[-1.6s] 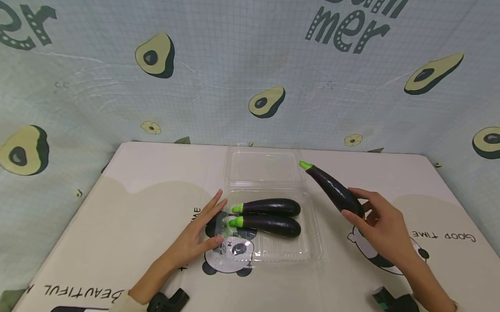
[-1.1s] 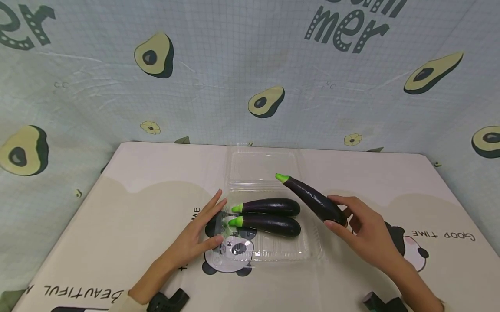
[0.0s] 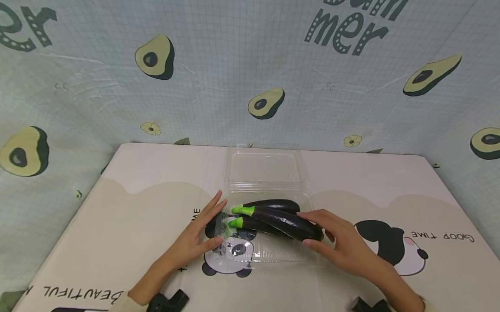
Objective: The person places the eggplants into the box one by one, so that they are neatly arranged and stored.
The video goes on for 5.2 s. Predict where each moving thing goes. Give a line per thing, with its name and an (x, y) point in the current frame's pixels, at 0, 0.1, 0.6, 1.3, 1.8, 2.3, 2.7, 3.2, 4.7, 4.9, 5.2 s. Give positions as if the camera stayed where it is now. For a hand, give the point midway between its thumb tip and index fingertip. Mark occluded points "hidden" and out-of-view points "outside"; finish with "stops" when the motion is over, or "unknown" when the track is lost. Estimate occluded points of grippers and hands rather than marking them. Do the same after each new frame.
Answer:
dark purple eggplant with green stem: (281, 222) (280, 224) (276, 230) (273, 236) (272, 239) (268, 240) (267, 240) (266, 241) stops
left hand: (222, 220) (222, 220) (222, 220) (223, 220) (222, 221) (222, 220) (222, 220) (222, 220) (216, 213) (214, 208) (214, 191)
right hand: (298, 230) (296, 231) (291, 235) (287, 239) (285, 241) (282, 241) (280, 241) (280, 242) (290, 228) (295, 216) (310, 189)

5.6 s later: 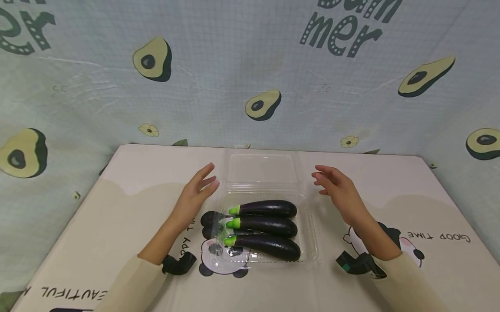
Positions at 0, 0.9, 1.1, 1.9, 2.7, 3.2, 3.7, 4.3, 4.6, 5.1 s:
clear plastic clamshell box: (264, 205) (264, 205) (264, 205) (264, 204) (264, 198) (264, 194) (264, 193) (267, 194) (267, 196) (267, 200)
left hand: (212, 173) (216, 166) (218, 163) (223, 164) (218, 163) (220, 160) (220, 161) (220, 166) (218, 170) (216, 177)
right hand: (312, 171) (309, 164) (308, 164) (303, 167) (304, 163) (308, 158) (309, 160) (316, 166) (319, 169) (322, 175)

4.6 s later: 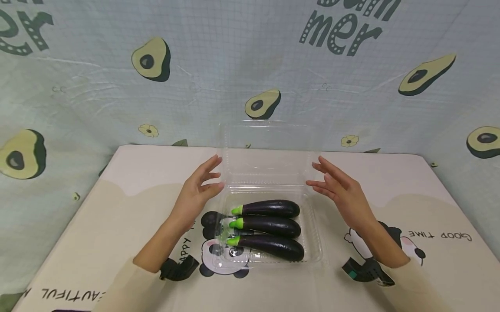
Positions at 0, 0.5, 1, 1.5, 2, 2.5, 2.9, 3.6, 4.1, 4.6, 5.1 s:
clear plastic clamshell box: (267, 196) (267, 200) (268, 206) (269, 213) (270, 217) (269, 218) (269, 220) stops
left hand: (217, 170) (215, 177) (214, 187) (211, 200) (210, 210) (210, 218) (210, 222) (211, 226) (211, 226) (211, 226) (213, 229)
right hand: (319, 168) (322, 175) (326, 185) (328, 194) (328, 208) (327, 213) (327, 218) (323, 227) (323, 229) (321, 233) (320, 235)

